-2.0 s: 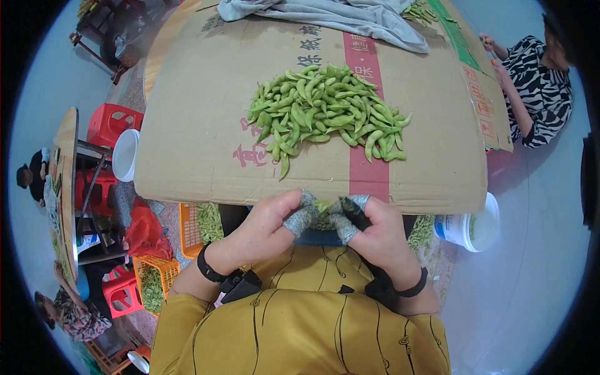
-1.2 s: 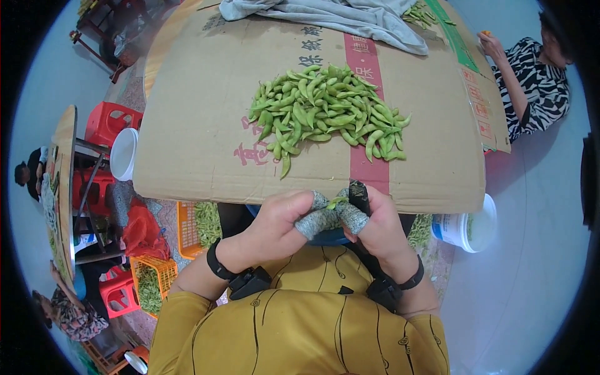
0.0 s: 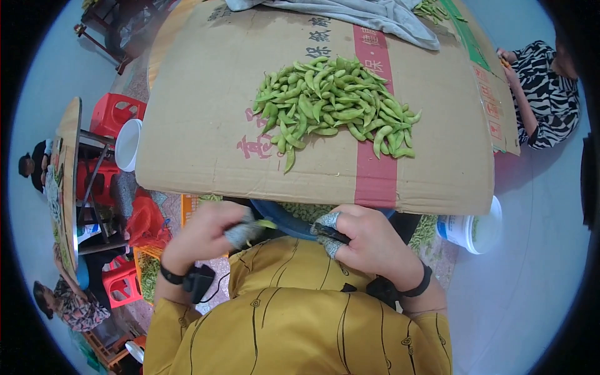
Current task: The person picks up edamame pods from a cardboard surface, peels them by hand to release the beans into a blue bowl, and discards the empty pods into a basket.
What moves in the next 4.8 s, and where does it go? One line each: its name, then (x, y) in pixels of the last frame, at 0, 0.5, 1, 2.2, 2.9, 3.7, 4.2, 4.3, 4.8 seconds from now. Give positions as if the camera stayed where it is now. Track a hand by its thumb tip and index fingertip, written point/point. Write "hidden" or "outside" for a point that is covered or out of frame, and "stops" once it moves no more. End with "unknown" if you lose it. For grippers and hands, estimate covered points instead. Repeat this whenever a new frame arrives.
green edamame pod: hidden hidden (295, 145) (323, 179) (326, 193) (330, 205) (330, 207) (332, 208) (332, 218)
left hand: (253, 235)/(245, 229) (269, 148)/(278, 133) (281, 161)/(279, 148) (306, 201)/(315, 191) (300, 208)/(304, 200) (305, 213)/(305, 209) (318, 231)/(323, 224) (321, 227)/(324, 219) (319, 235)/(317, 227)
right hand: (328, 241)/(322, 225) (255, 332)/(236, 308) (345, 240)/(327, 214) (340, 211)/(325, 183) (339, 213)/(326, 186) (349, 229)/(330, 206) (345, 225)/(333, 210) (347, 220)/(339, 204) (342, 224)/(346, 208)

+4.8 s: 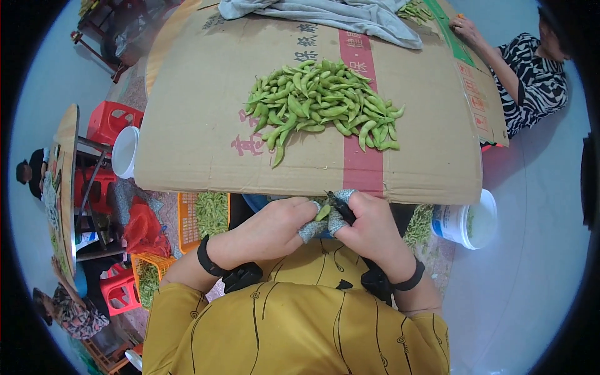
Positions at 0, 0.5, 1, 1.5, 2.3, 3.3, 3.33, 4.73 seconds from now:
green edamame pod: (323, 212) (323, 211) (320, 209) (310, 194) (322, 192) (328, 197) (326, 198) (317, 214)
left hand: (312, 229)/(310, 221) (314, 234)/(310, 225) (312, 228)/(308, 217) (315, 206)/(323, 189) (302, 212)/(305, 206) (317, 224)/(314, 215) (317, 224)/(316, 218) (305, 232)/(311, 223)
right hand: (334, 218)/(337, 202) (330, 220)/(326, 212) (329, 210)/(326, 205) (330, 206)/(319, 205) (340, 218)/(325, 188) (344, 220)/(327, 196) (344, 222)/(327, 199) (331, 228)/(329, 206)

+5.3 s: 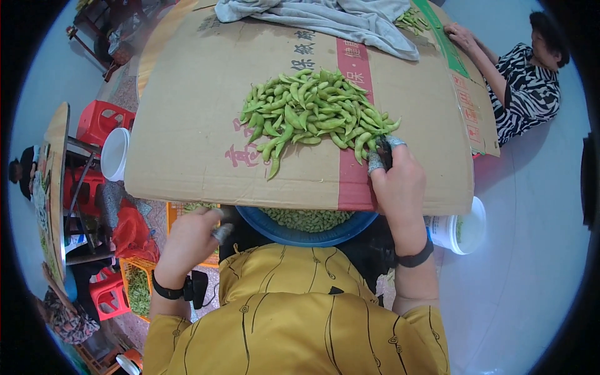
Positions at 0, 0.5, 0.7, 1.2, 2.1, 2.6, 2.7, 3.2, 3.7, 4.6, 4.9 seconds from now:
green edamame pod: hidden (344, 158) (340, 160) (330, 164) (319, 179) (314, 191) (314, 187) (320, 208) (313, 211) (318, 227) (291, 235)
left hand: (218, 227)/(217, 215) (339, 180)/(349, 179) (323, 158)/(332, 155) (315, 157)/(324, 149) (305, 192)/(309, 183) (299, 204)/(297, 196) (298, 201)/(295, 194) (315, 224)/(319, 219) (291, 220)/(293, 229) (301, 248)/(307, 244) (269, 244)/(269, 235)
right hand: (380, 160)/(387, 150) (359, 183)/(368, 164) (348, 180)/(353, 160) (347, 162)/(346, 156) (336, 206)/(319, 175) (331, 218)/(314, 191) (330, 214)/(315, 188) (327, 213)/(330, 197) (328, 233)/(330, 216) (320, 243)/(318, 230) (326, 237)/(328, 223)

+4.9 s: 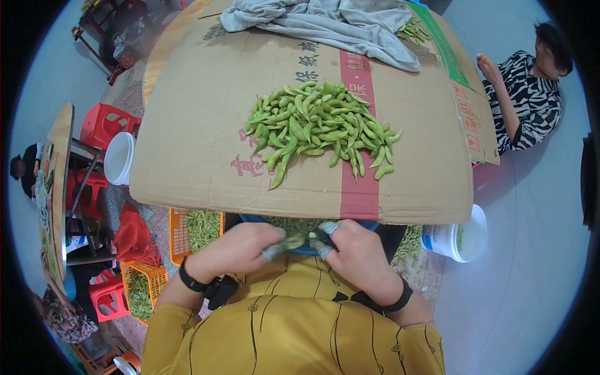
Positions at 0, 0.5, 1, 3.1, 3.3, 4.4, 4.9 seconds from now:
green edamame pod: (354, 165) (333, 178) (314, 201) (313, 223) (316, 227) (313, 214) (315, 222)
left hand: (273, 251)/(272, 243) (285, 229)/(296, 219) (309, 220)/(319, 210) (293, 236)/(300, 237) (298, 234)/(305, 236) (307, 229)/(315, 237) (299, 240)/(306, 239)
right hand: (328, 245)/(331, 232) (344, 202)/(353, 188) (338, 229)/(330, 206) (329, 238)/(330, 217) (328, 230)/(324, 214) (330, 236)/(334, 220) (323, 236)/(331, 215)

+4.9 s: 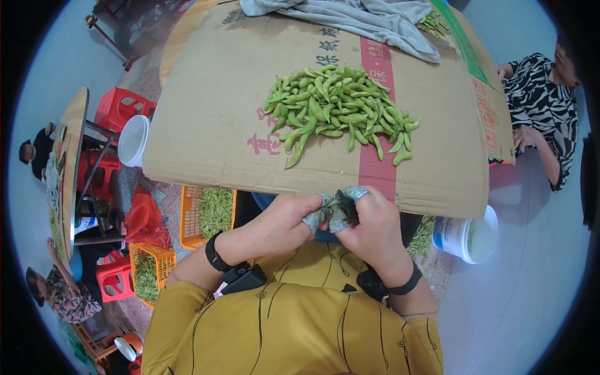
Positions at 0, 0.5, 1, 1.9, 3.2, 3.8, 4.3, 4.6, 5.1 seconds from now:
green edamame pod: (330, 204) (328, 201) (334, 218) hidden hidden hidden hidden hidden hidden
green edamame pod: (378, 147) (378, 147) (378, 147) (340, 189) (336, 194) (335, 194) (339, 198) (339, 198) (338, 202)
left hand: (312, 223)/(319, 222) (302, 209)/(303, 208) (323, 235)/(327, 233) (310, 206)/(315, 187) (316, 211)/(315, 204) (312, 206)/(312, 202) (320, 215)/(320, 208) (316, 217)/(319, 209) (328, 221)/(330, 215)
right hand: (336, 221)/(346, 200) (349, 233)/(350, 214) (340, 229)/(336, 219) (357, 200)/(357, 184) (347, 216)/(334, 186) (352, 221)/(336, 192) (345, 208)/(345, 196) (343, 209)/(344, 200) (340, 214)/(341, 202)

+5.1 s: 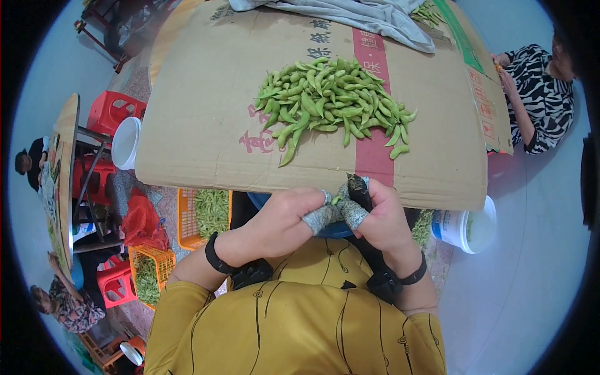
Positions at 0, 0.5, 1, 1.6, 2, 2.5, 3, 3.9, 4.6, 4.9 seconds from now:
green edamame pod: (336, 200) (336, 208) (323, 250) hidden hidden hidden hidden hidden hidden hidden
green edamame pod: (347, 135) (347, 135) (347, 135) (342, 139) (344, 206) (339, 186) (340, 186) (339, 198) (344, 193) (343, 198)
left hand: (326, 219)/(328, 213) (324, 218)/(324, 227) (302, 263)/(306, 260) (255, 217)/(254, 205) (323, 220)/(336, 203) (324, 204)/(334, 192) (321, 202)/(327, 190) (319, 212)/(324, 209) (325, 201)/(341, 182) (330, 189)/(348, 181)
right hand: (338, 211)/(338, 199) (342, 219)/(344, 202) (333, 250)/(328, 231) (355, 154)/(359, 143) (352, 205)/(349, 183) (353, 214)/(343, 183) (353, 208)/(341, 177) (350, 217)/(344, 194) (343, 206)/(338, 201) (345, 203)/(338, 191)

